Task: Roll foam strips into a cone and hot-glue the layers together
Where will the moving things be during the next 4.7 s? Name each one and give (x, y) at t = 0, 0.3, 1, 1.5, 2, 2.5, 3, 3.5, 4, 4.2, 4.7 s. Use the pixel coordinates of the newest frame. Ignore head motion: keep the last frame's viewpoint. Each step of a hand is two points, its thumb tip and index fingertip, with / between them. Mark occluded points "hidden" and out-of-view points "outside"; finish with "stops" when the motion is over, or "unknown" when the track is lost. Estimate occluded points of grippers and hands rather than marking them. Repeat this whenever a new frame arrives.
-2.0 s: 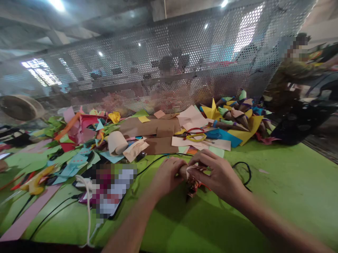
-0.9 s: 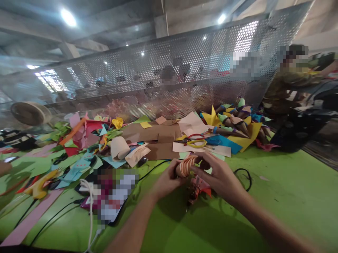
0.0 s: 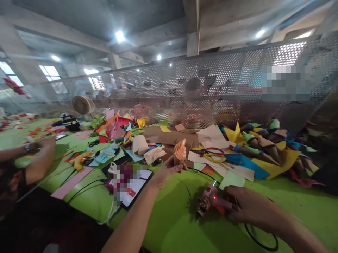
brown cone with peach swirl top: (180, 153) (179, 153) (193, 168) (192, 196) (194, 200) (195, 199) (195, 208) (194, 212) (190, 196) (187, 187) (175, 182)
pink hot glue gun: (214, 201) (216, 202) outside (319, 225) (318, 224) stops
left hand: (184, 165)/(184, 162) (183, 165)/(181, 163) (192, 185)/(193, 182) (198, 222)/(197, 204) (197, 221)/(197, 208) (197, 221)/(195, 209) (198, 228)/(199, 204) (197, 229)/(197, 200) (198, 224)/(197, 203) (194, 216)/(192, 201) (185, 204)/(184, 190)
right hand: (233, 215)/(230, 207) (232, 212)/(228, 205) (324, 216)/(312, 216) (318, 220)/(324, 226) unknown

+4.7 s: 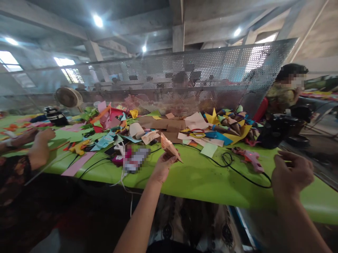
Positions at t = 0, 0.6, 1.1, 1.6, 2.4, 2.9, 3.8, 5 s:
brown cone with peach swirl top: (170, 147) (173, 148) (173, 150) (176, 150) (180, 155) (182, 158) (175, 154) (184, 153)
left hand: (177, 157)/(176, 152) (182, 157)/(179, 153) (184, 160)/(179, 156) (186, 162)/(181, 160) (189, 165)/(185, 157) (189, 165)/(186, 159) (187, 163)/(183, 161) (188, 163)/(187, 161)
right hand: (274, 156)/(276, 153) (185, 164)/(186, 165) (184, 166)/(185, 166) (186, 165)/(184, 166) (187, 168)/(184, 163) (188, 168)/(184, 165) (187, 166)/(185, 167) (187, 165)/(185, 167)

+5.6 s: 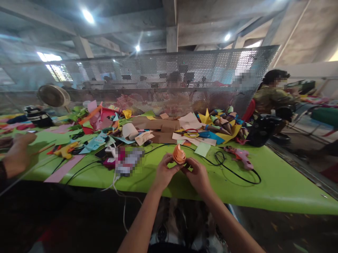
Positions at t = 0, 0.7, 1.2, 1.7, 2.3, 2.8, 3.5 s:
brown cone with peach swirl top: (180, 156) (182, 162) (183, 163) (178, 160) (174, 153) (176, 154) (177, 152)
right hand: (182, 167)/(180, 165) (186, 169)/(181, 167) (186, 169)/(181, 168) (184, 168)/(181, 167) (183, 167)/(180, 167) (182, 166)/(181, 166) (188, 167)/(187, 162)

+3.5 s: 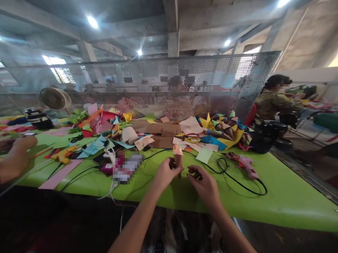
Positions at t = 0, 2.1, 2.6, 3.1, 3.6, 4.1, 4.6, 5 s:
creased beige paper piece: (144, 141) (144, 141) (144, 141) (144, 141) (144, 141) (149, 137) (149, 137) (156, 133)
left hand: (182, 167)/(178, 164) (226, 183)/(226, 155) unknown

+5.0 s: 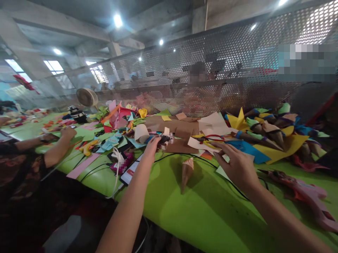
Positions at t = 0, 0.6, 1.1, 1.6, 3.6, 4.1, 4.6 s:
small shiny black packet: (164, 140) (163, 139) (164, 140) (172, 142) (199, 152) (194, 152) (199, 155)
creased beige paper piece: (167, 134) (173, 131) (174, 135) (177, 132) (181, 138) stops
left hand: (161, 136)/(163, 138) (164, 138)/(161, 136) (165, 140)/(163, 138) (171, 141)/(169, 138) (193, 155)/(198, 152) (191, 154)/(196, 153) (194, 156)/(197, 157)
right hand: (215, 151)/(211, 143) (213, 153)/(209, 146) (213, 154)/(209, 146) (212, 154)/(208, 146) (201, 157)/(203, 151) unknown

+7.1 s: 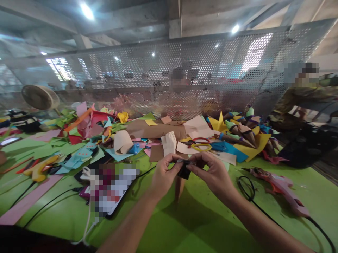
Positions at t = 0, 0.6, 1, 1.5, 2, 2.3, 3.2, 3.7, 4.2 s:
left hand: (183, 161)/(183, 163) (184, 163)/(185, 167) (184, 162)/(186, 164) (179, 158)/(183, 161) (179, 157)/(192, 167) (182, 159)/(191, 166) (181, 156)/(186, 158) (181, 158)/(186, 157) (185, 159)/(189, 157)
right hand: (189, 165)/(190, 164) (190, 164)/(192, 166) (188, 166)/(190, 166) (194, 160)/(194, 161) (195, 162)/(194, 165) (194, 162)/(192, 163) (191, 165)/(189, 165) (189, 164)/(184, 156) (190, 163)/(189, 163)

